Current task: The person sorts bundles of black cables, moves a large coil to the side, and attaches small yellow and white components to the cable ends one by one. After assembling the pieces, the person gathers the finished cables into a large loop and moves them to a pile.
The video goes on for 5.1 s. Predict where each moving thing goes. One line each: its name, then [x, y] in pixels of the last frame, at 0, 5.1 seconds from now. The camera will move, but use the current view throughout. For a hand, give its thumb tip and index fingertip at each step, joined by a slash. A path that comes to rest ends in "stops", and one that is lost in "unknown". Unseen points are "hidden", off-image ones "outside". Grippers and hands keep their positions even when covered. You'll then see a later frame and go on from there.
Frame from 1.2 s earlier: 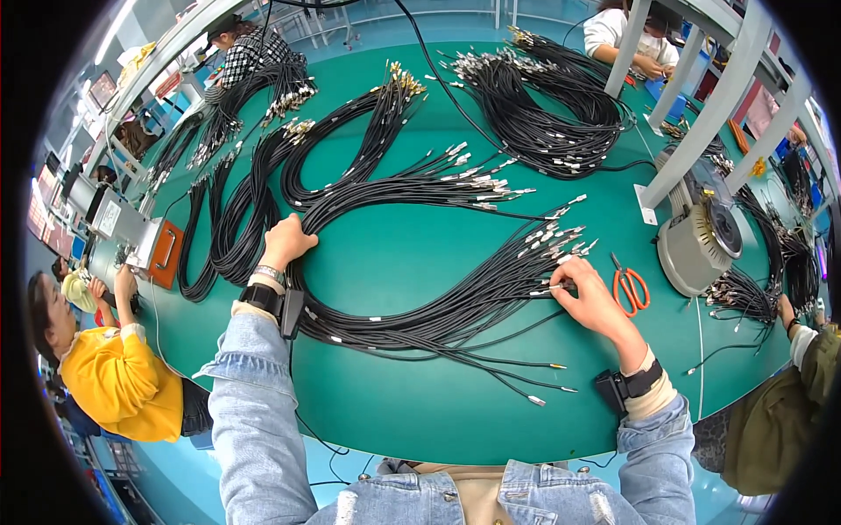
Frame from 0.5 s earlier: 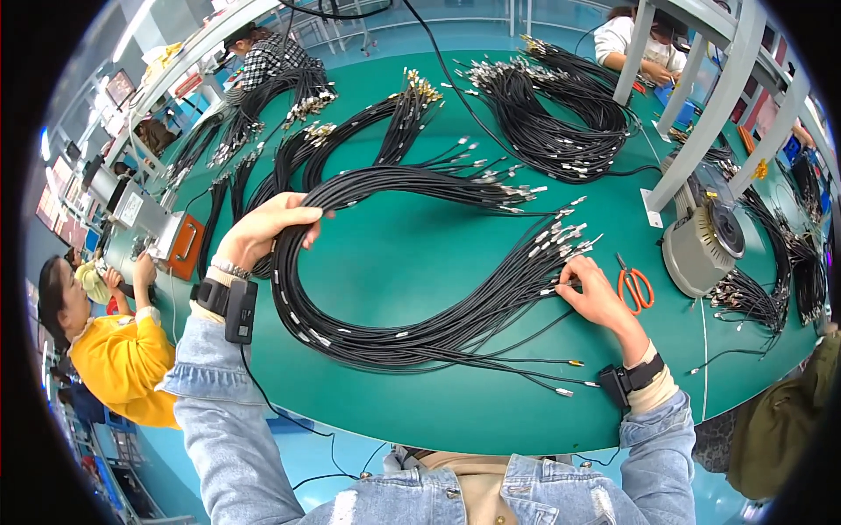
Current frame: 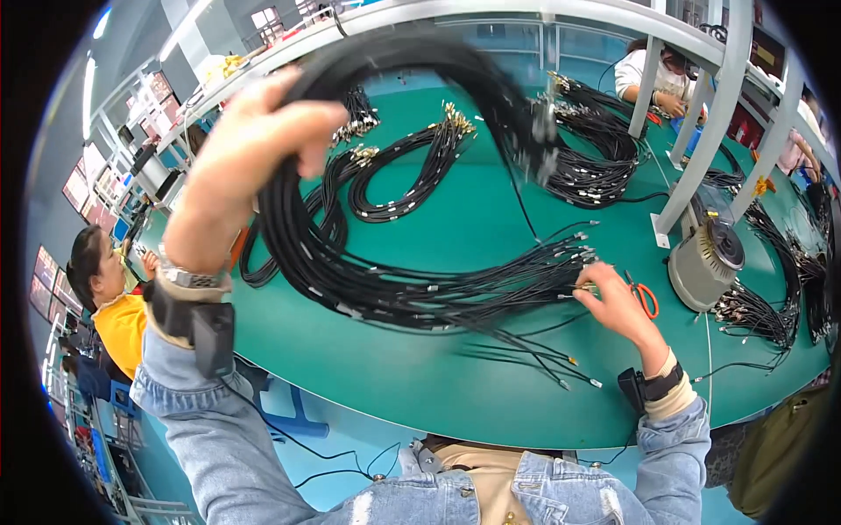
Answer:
bundle of black cables with white connectors: [280, 184] [136, 142]
right hand: [579, 298]/[585, 287] [430, 397]/[428, 385]

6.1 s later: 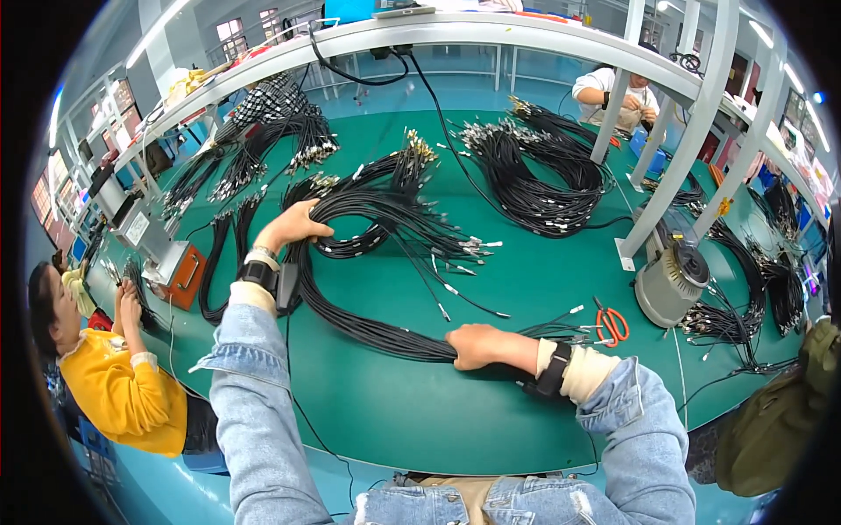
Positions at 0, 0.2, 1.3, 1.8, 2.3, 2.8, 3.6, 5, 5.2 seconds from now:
bundle of black cables with white connectors: [302, 249] [311, 257] [318, 268] [318, 285] [328, 289] [340, 279] stops
single black cable with connector: hidden hidden hidden hidden hidden [484, 376] [505, 364] [504, 377] [505, 378]
left hand: [330, 234]/[332, 219] [341, 238]/[345, 220] [408, 373]/[402, 336] [418, 378]/[400, 351] [447, 373]/[453, 356] [449, 375]/[455, 371] [463, 363]/[465, 357] [506, 380]/[509, 371] [502, 382]/[505, 371]
right hand: [460, 362]/[457, 350] [459, 365]/[456, 354] [534, 335]/[526, 312] [568, 342]/[568, 323] [558, 363]/[557, 346] [543, 340]/[547, 338] [549, 365]/[549, 354] [525, 378]/[524, 381] [525, 379]/[523, 382]

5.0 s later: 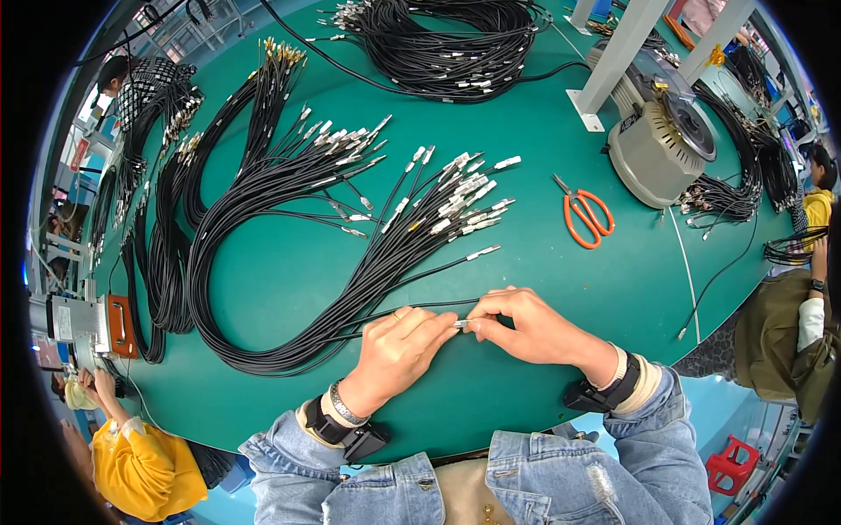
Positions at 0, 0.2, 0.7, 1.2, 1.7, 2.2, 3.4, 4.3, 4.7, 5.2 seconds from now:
single black cable with connector: [444, 327] [447, 327] [430, 321] [435, 313] [447, 322] [466, 316] [452, 328] [460, 329] stops
small piece of yellow tape: hidden hidden hidden hidden hidden hidden [668, 133] [490, 328] [479, 333] [478, 331]
left hand: [449, 330]/[447, 320] [444, 334]/[442, 322] [352, 330]/[347, 305] [407, 333]/[409, 313] [435, 333]/[432, 323] [462, 327]/[460, 321] [459, 334]/[458, 326] [463, 335]/[465, 324] stops
right hand: [473, 326]/[474, 326] [472, 329]/[473, 329] [479, 318]/[478, 321] [478, 312]/[476, 319] [487, 317]/[485, 324] [490, 306]/[491, 317] [672, 140]/[665, 143] [498, 333]/[500, 336] [478, 343]/[482, 345] [479, 340]/[484, 345]

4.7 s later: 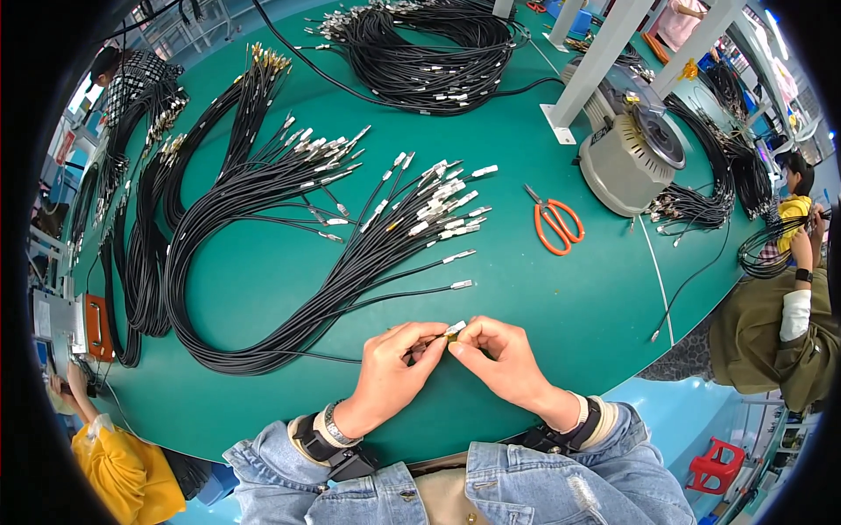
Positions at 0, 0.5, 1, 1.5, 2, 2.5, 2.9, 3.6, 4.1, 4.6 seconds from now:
single black cable with connector: [438, 336] [436, 339] [436, 339] [442, 340] [440, 341] [436, 343] [435, 344] [437, 358] [435, 355] [436, 350]
small piece of yellow tape: [452, 337] [450, 336] [451, 337] [455, 341] [453, 340] [448, 339] [448, 341] [447, 354] [449, 351] [458, 345]
left hand: [440, 343]/[442, 330] [438, 345]/[441, 332] [441, 347]/[443, 332] [440, 345]/[451, 329] [437, 345]/[447, 326] [436, 344]/[436, 341] [435, 346]/[433, 346] [434, 354]/[439, 367] [439, 358]/[439, 362] [438, 362]/[432, 346]
right hand: [451, 347]/[455, 350] [452, 345]/[456, 349] [452, 342]/[457, 348] [451, 345]/[456, 348] [453, 352]/[455, 349] [452, 351]/[452, 347] [450, 349]/[449, 343] [450, 356]/[451, 345] [463, 344]/[456, 340] [467, 338]/[462, 341]

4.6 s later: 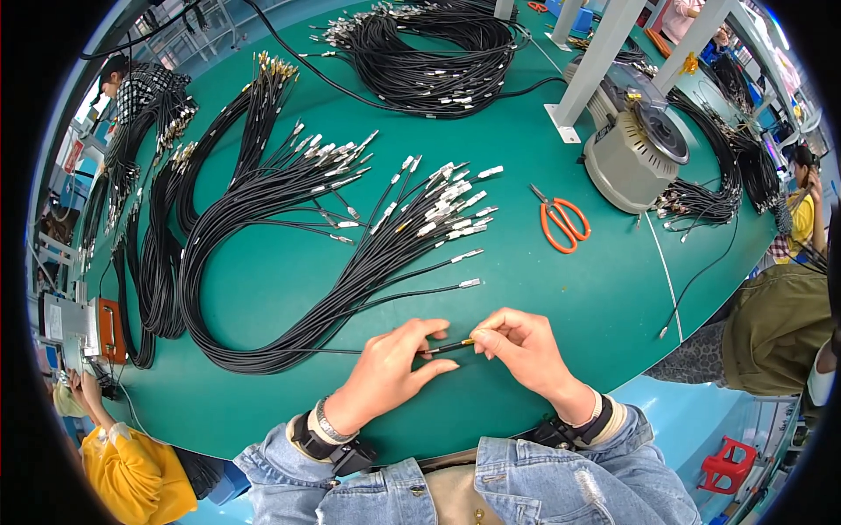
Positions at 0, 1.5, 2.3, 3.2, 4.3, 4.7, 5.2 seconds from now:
single black cable with connector: [447, 346] [449, 353] [450, 356] [452, 359] [443, 366] stops
single black cable with connector: [434, 290] [434, 290] [434, 290] [434, 290] [456, 298] [464, 302] [465, 303]
left hand: [449, 358]/[442, 343] [454, 360]/[454, 345] [457, 359]/[458, 346] [460, 361]/[462, 349] [449, 309]/[447, 296] [468, 308]/[468, 296] [469, 310]/[468, 298]
right hand: [477, 334]/[471, 338] [472, 342]/[467, 329] [470, 349]/[465, 330] [472, 346]/[468, 338] [481, 300]/[482, 297] [477, 303]/[478, 307] [478, 303]/[479, 309]

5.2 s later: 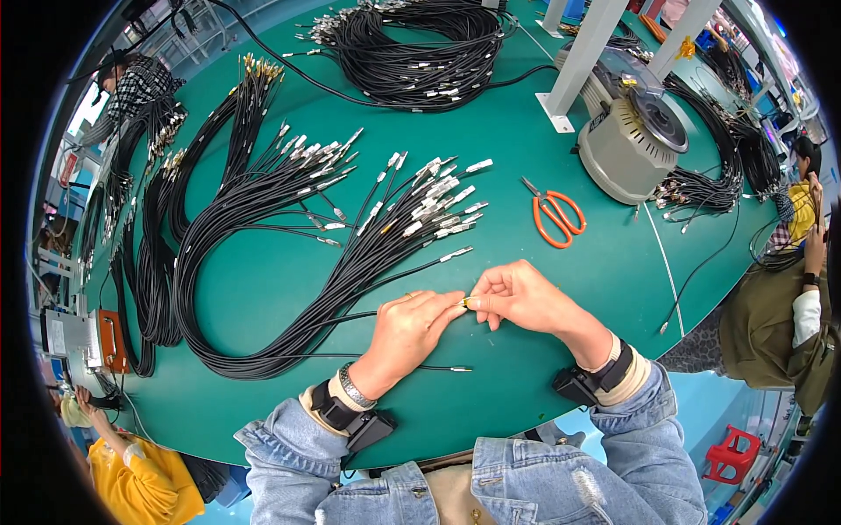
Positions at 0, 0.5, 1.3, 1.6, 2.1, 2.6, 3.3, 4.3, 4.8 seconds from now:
bundle of black cables with white connectors: [185, 278] [185, 278] [185, 278] [185, 278] [185, 278] [185, 278] [185, 278] [177, 301] [178, 298]
single black cable with connector: [434, 367] [434, 367] [434, 367] [434, 367] [434, 367] [434, 367] [434, 367] [358, 369] [362, 374]
single black cable with connector: [453, 304] [442, 327] [452, 331] [452, 331] [452, 331] [452, 331] [452, 331] [355, 369] [361, 372]
single black cable with connector: [420, 266] [420, 266] [451, 300] [461, 295] [468, 293] [465, 294] [453, 301] [357, 364] [362, 369]
left hand: [460, 310]/[458, 298] [445, 304]/[444, 282] [450, 308]/[448, 297] [459, 301]/[458, 293] [475, 296]/[476, 285] [476, 297]/[474, 288] [442, 309]/[439, 289] [314, 269]/[304, 254] [324, 282]/[314, 250]
right hand: [469, 303]/[471, 308] [476, 326]/[481, 330] [484, 283]/[481, 286] [485, 285]/[479, 275] [488, 280]/[480, 267] [485, 280]/[478, 265] [484, 294]/[477, 287] [397, 375]/[384, 367] [408, 385]/[384, 367]

